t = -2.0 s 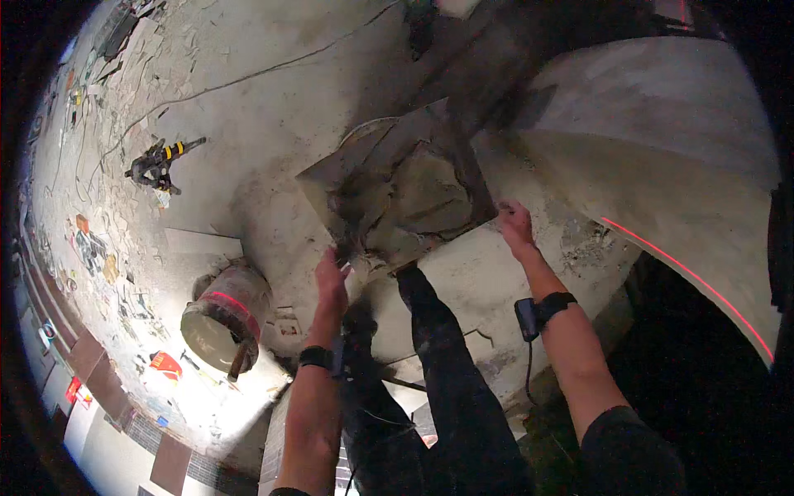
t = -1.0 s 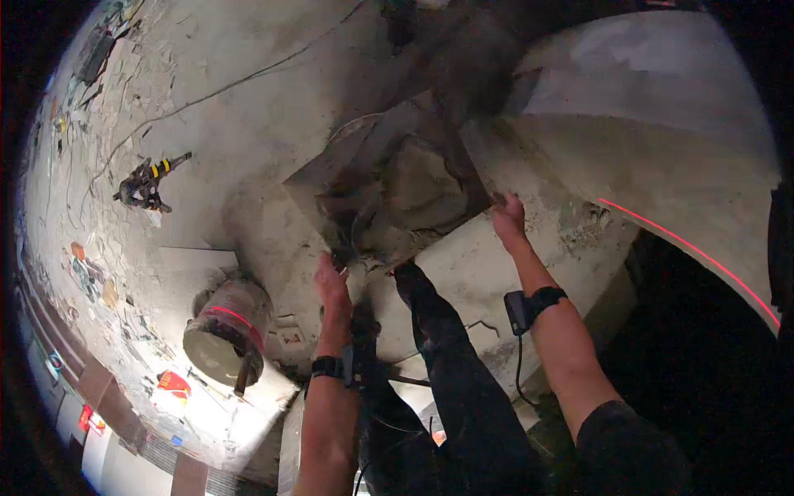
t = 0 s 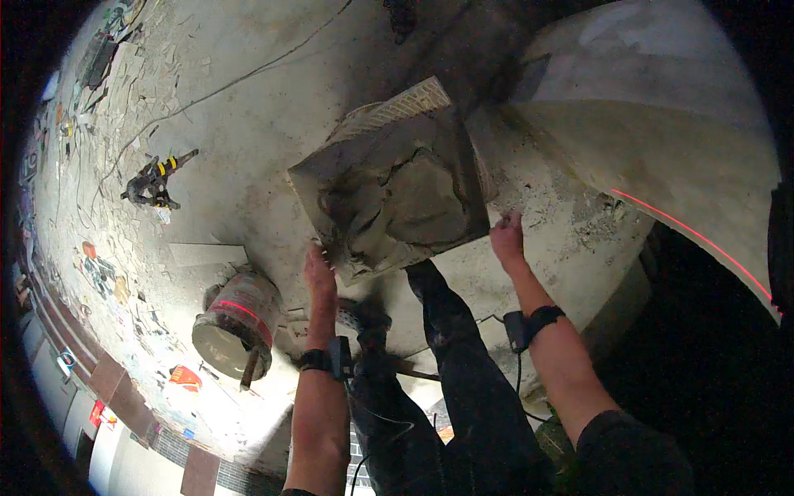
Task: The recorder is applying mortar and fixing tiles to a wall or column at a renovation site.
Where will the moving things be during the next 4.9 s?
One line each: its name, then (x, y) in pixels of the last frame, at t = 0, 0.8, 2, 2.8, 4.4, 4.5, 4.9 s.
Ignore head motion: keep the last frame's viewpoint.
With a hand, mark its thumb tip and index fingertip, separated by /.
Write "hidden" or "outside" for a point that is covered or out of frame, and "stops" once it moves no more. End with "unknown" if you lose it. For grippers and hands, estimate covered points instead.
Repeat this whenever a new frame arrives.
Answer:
dark grey brick-pattern tile with mortar on its back: (392, 188) (377, 226) hidden hidden hidden hidden hidden
left hand: (310, 245)/(325, 244) (278, 241)/(297, 231) unknown
right hand: (497, 223)/(504, 210) (475, 234)/(469, 223) unknown

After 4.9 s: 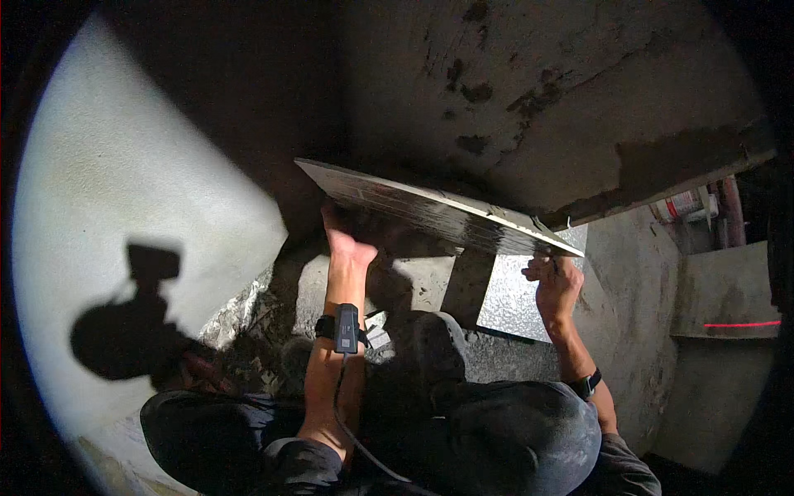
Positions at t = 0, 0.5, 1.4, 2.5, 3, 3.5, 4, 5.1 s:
left hand: (331, 193)/(363, 178) (331, 184)/(368, 171) (331, 189)/(365, 175) (361, 193)/(386, 185) (347, 203)/(373, 188) (339, 184)/(367, 176) (354, 174)/(383, 168) (341, 184)/(372, 174)
right hand: (547, 252)/(540, 252) (548, 241)/(541, 240) (541, 248)/(535, 248) (549, 249)/(549, 248) (542, 248)/(547, 246) (530, 245)/(543, 239) (529, 244)/(548, 241) (540, 240)/(552, 251)

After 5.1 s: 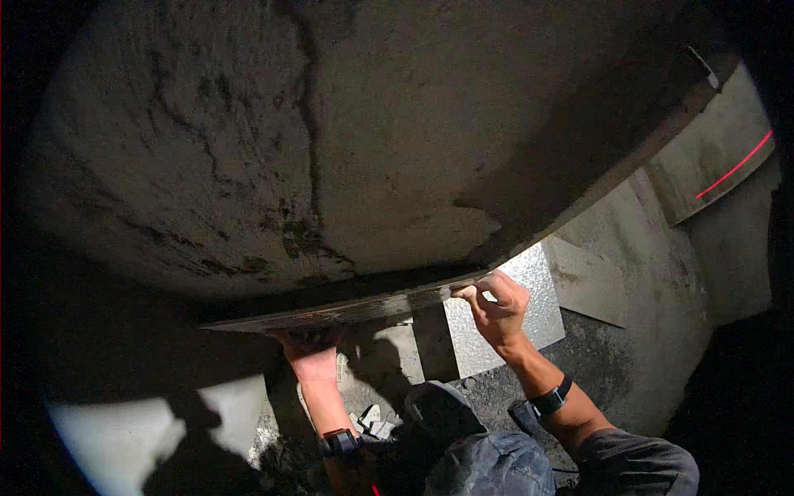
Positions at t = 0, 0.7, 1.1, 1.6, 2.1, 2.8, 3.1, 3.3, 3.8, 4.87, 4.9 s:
dark grey brick-pattern tile with mortar on its back: (354, 310) (353, 311) (355, 307) (337, 306) (322, 302) (320, 308) (337, 305) (332, 308) (347, 313) (352, 313) (355, 309)
left hand: (267, 326)/(290, 300) (270, 327)/(294, 302) (271, 318)/(294, 294) (294, 315)/(302, 297) (303, 308)/(308, 291) (306, 361)/(305, 339) (303, 313)/(301, 298) (310, 318)/(305, 302) (330, 316)/(294, 326) (337, 317)/(296, 330) (335, 314)/(300, 326)
right hand: (460, 287)/(477, 290) (462, 289)/(477, 292) (453, 287)/(471, 288) (445, 292)/(470, 296) (378, 319)/(393, 324) (372, 320)/(378, 306) (363, 321)/(374, 316) (357, 325)/(373, 324) (385, 312)/(393, 312) (392, 320)/(398, 329) (392, 323)/(402, 331)

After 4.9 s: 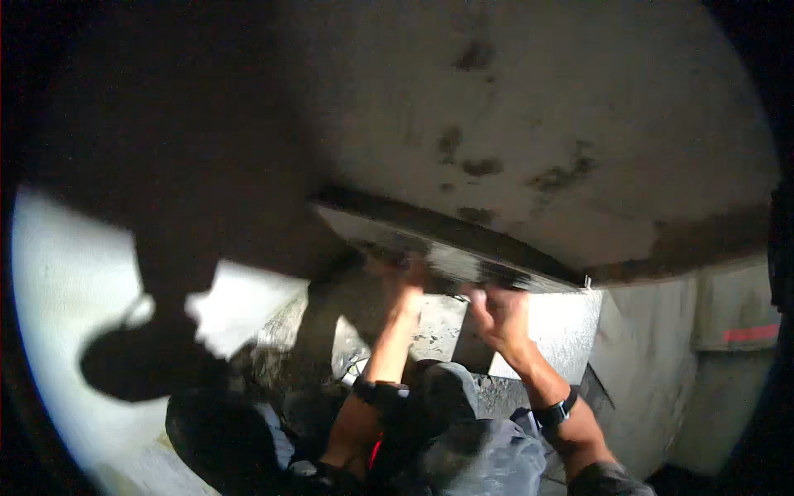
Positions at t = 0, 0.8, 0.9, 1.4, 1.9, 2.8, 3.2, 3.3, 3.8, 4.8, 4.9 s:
dark grey brick-pattern tile with mortar on its back: (437, 257) (449, 260) (457, 262) (448, 261) (449, 258) (474, 264) (473, 265) (473, 266) (422, 254) stops
left hand: (413, 252)/(363, 246) (377, 240)/(386, 219) (378, 246)/(388, 221) (378, 237)/(383, 215) (382, 237)/(355, 221) (427, 244)/(343, 215) (433, 247)/(343, 216) (431, 246)/(344, 216) (375, 245)/(350, 238) (379, 239)/(367, 222) (374, 238)/(363, 221)
right hand: (472, 287)/(474, 299) (507, 286)/(523, 290) (509, 287)/(525, 293) (510, 286)/(523, 291) (522, 285)/(535, 286) (525, 281)/(541, 289) (525, 283)/(540, 290) (525, 283)/(540, 291) (494, 289)/(508, 285) (488, 286)/(502, 286) (488, 285)/(502, 285)

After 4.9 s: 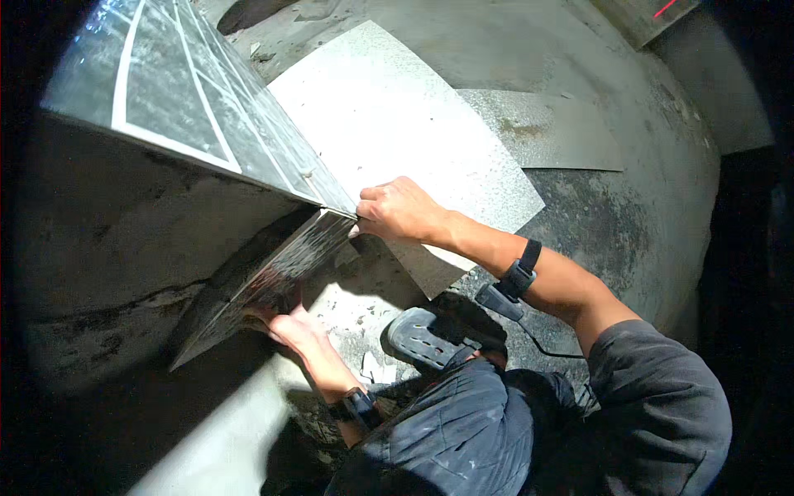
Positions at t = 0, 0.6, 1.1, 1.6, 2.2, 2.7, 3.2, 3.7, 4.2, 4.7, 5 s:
left hand: (245, 305)/(241, 292) (270, 316)/(252, 300) (245, 308)/(246, 297) (254, 311)/(256, 286) (259, 314)/(266, 278) (299, 297)/(309, 277) (333, 289)/(333, 294) (323, 294)/(330, 291) (320, 305)/(324, 295) (308, 305)/(308, 290) (289, 310)/(293, 296)
right hand: (362, 230)/(375, 214) (364, 229)/(377, 220) (366, 229)/(379, 214) (420, 213)/(421, 208) (373, 221)/(374, 210) (364, 233)/(369, 220) (375, 205)/(383, 208) (365, 199)/(367, 198) (368, 191)/(376, 192) (366, 212)/(367, 211) (390, 219)/(386, 211)

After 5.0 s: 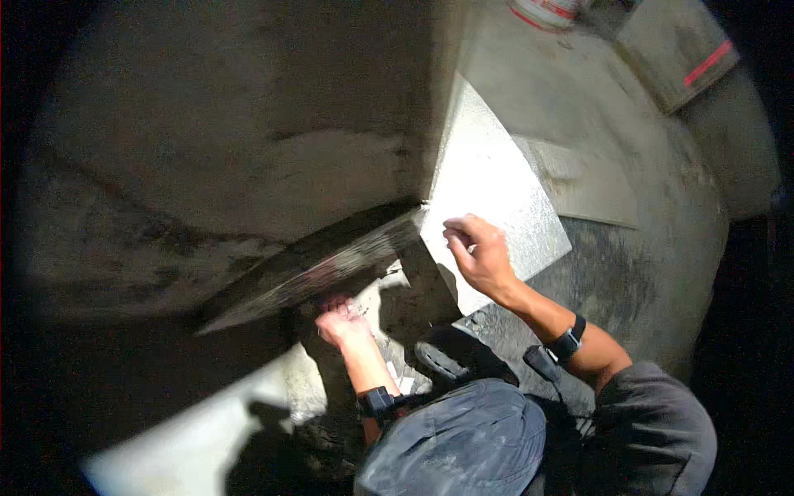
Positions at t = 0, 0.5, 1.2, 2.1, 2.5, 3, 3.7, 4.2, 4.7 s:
dark grey brick-pattern tile with mortar on its back: (325, 270) (325, 270) (310, 279) (312, 277) (316, 274) (324, 272) stops
left hand: (318, 308)/(325, 295) (309, 315)/(313, 304) (291, 320)/(299, 306) (268, 321)/(269, 317) (290, 313)/(284, 301) (329, 289)/(333, 278) (335, 273)/(344, 259) (339, 273)/(346, 258) (351, 277)/(352, 259)
right hand: (452, 236)/(450, 229) (436, 289)/(433, 276) (430, 237)/(435, 224) (416, 234)/(433, 215) (416, 238)/(427, 215) (422, 231)/(433, 212) stops

